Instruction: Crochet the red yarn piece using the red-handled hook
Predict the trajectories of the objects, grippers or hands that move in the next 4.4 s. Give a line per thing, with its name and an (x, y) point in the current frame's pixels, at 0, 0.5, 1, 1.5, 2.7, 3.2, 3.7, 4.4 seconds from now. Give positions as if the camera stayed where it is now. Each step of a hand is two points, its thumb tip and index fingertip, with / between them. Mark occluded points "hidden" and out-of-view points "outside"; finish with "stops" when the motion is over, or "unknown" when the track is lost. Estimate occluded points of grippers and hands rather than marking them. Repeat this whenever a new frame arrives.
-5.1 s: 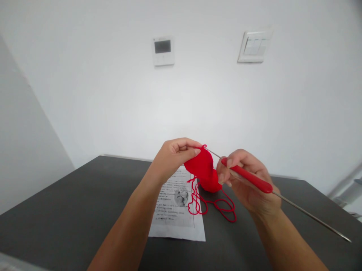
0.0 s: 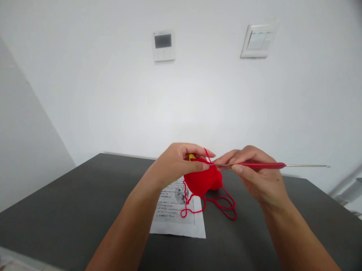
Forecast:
red-handled crochet hook: (257, 166) (264, 176) (248, 183) (243, 184) (246, 159) (252, 170) (248, 179) (245, 176)
red crocheted piece: (200, 177) (200, 176) (204, 173) (202, 170) (196, 165) (199, 170) (202, 170) (202, 168)
left hand: (212, 167)/(215, 157) (210, 165)/(213, 156) (208, 161)/(214, 150) (212, 157)/(212, 146) (202, 159)/(205, 157) (205, 159)/(202, 155) (207, 159)/(203, 154) (211, 161)/(212, 159)
right hand: (232, 166)/(233, 166) (227, 171)/(228, 172) (219, 171)/(215, 169) (218, 171)/(212, 167) (222, 156)/(219, 159) (224, 164)/(223, 162) (221, 168)/(214, 166) (219, 166)/(212, 163)

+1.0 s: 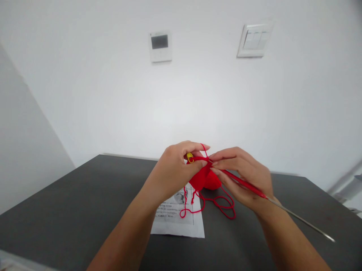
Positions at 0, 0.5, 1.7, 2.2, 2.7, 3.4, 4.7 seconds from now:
red-handled crochet hook: (243, 183) (238, 185) (242, 159) (247, 170) (243, 179) (240, 176) (235, 173)
red crocheted piece: (201, 173) (198, 171) (193, 166) (196, 171) (198, 171) (199, 168) (199, 167)
left hand: (205, 161)/(211, 150) (208, 158)/(209, 146) (199, 159)/(202, 158) (201, 159)/(199, 156) (203, 160)/(200, 155) (208, 161)/(208, 160) (208, 154)/(212, 149)
right hand: (215, 172)/(210, 170) (214, 171)/(208, 168) (218, 156)/(215, 159) (220, 164)/(218, 163) (217, 169)/(209, 167) (215, 166)/(208, 164) (212, 159)/(210, 161)

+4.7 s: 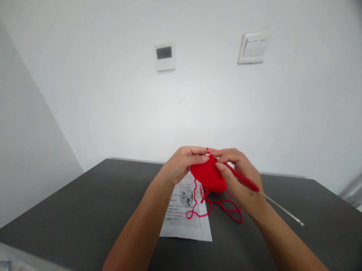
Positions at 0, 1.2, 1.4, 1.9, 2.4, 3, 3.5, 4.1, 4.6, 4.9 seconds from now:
red-handled crochet hook: (240, 177) (244, 173) (247, 176) (249, 171) (256, 175) (255, 176) (257, 176) (256, 185) (264, 178) (266, 181)
red crocheted piece: (206, 171) (207, 173) (202, 174) (192, 176) (191, 177) (185, 181) (196, 180) (200, 179) stops
left hand: (213, 158)/(217, 154) (218, 163)/(219, 154) (216, 166)/(216, 156) (206, 167)/(206, 164) (208, 168)/(200, 171) (201, 174)/(194, 175) (211, 175)/(199, 174) (217, 173)/(210, 168) (211, 159)/(207, 165) (208, 160)/(204, 165)
right hand: (218, 164)/(216, 165) (220, 164)/(218, 163) (220, 169)/(216, 168) (221, 167)/(219, 166) (227, 173)/(223, 172) (228, 176)/(226, 175) (228, 171)/(225, 172) (226, 175)/(219, 172) (234, 170)/(230, 170) (233, 171)/(230, 170)

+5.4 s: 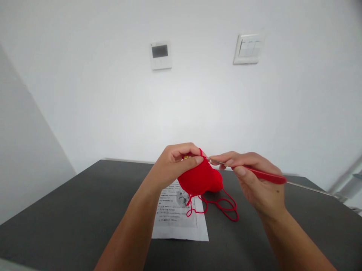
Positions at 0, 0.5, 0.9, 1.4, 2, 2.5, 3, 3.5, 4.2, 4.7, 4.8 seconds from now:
red-handled crochet hook: (260, 174) (260, 174) (259, 175) (258, 175) (257, 161) (259, 161) (258, 191) (257, 175) (233, 178) (227, 178) (228, 178)
red crocheted piece: (195, 176) (194, 176) (196, 174) (196, 168) (198, 180) (197, 181) (195, 177) (196, 176) (201, 176) (202, 178) (201, 180)
left hand: (205, 159)/(202, 165) (205, 159)/(202, 165) (204, 157)/(202, 165) (203, 158)/(205, 165) (209, 166)/(208, 175) (207, 166)/(205, 175) (204, 162)/(202, 170) (204, 160)/(202, 168) (206, 164)/(205, 174) (205, 166)/(207, 175) (205, 166)/(208, 175)
right hand: (232, 167)/(228, 166) (233, 167)/(230, 167) (232, 167)/(227, 167) (228, 172)/(219, 172) (240, 150)/(231, 172) (244, 146)/(232, 172) (231, 172)/(217, 181) (235, 159)/(223, 164) (214, 166)/(211, 169) (217, 168)/(215, 172) (217, 168)/(215, 173)

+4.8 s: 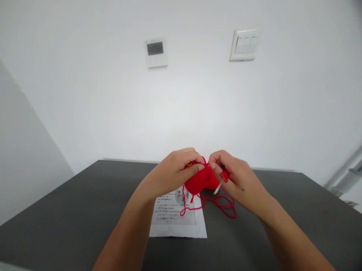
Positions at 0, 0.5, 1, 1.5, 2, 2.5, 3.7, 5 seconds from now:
red-handled crochet hook: (225, 175) (230, 169) (253, 167) (271, 169) (270, 170) (270, 170) (268, 171) (258, 177)
left hand: (201, 164)/(204, 173) (208, 163)/(205, 172) (203, 162)/(199, 170) (206, 162)/(199, 172) (208, 164)/(202, 174) (208, 165)/(203, 174) (208, 170)/(203, 175) (214, 172)/(203, 173)
right hand: (213, 166)/(211, 172) (212, 165)/(214, 172) (251, 143)/(219, 156) (295, 144)/(242, 166) (291, 146)/(239, 166) (297, 148)/(240, 168) (293, 148)/(237, 171) (234, 168)/(224, 169)

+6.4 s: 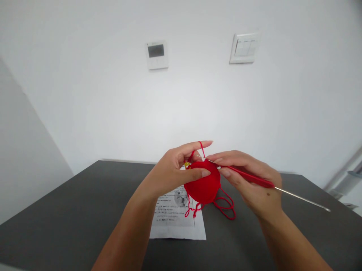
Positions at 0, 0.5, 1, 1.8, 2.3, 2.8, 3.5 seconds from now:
red-handled crochet hook: (250, 177) (250, 175) (248, 178) (252, 178) (252, 179) (256, 172) (264, 176)
red crocheted piece: (203, 182) (206, 182) (205, 183) (206, 187) (204, 186) (195, 179) (198, 174)
left hand: (209, 171)/(210, 142) (208, 167)/(208, 141) (208, 168)/(211, 144) (209, 172)/(210, 143) (209, 172)/(212, 146) (201, 165)/(207, 149) (198, 169)/(207, 147)
right hand: (219, 170)/(213, 166) (220, 169)/(216, 164) (219, 171)/(214, 166) (220, 172)/(217, 171) (221, 172)/(218, 172) (230, 170)/(227, 171) (231, 169)/(228, 171)

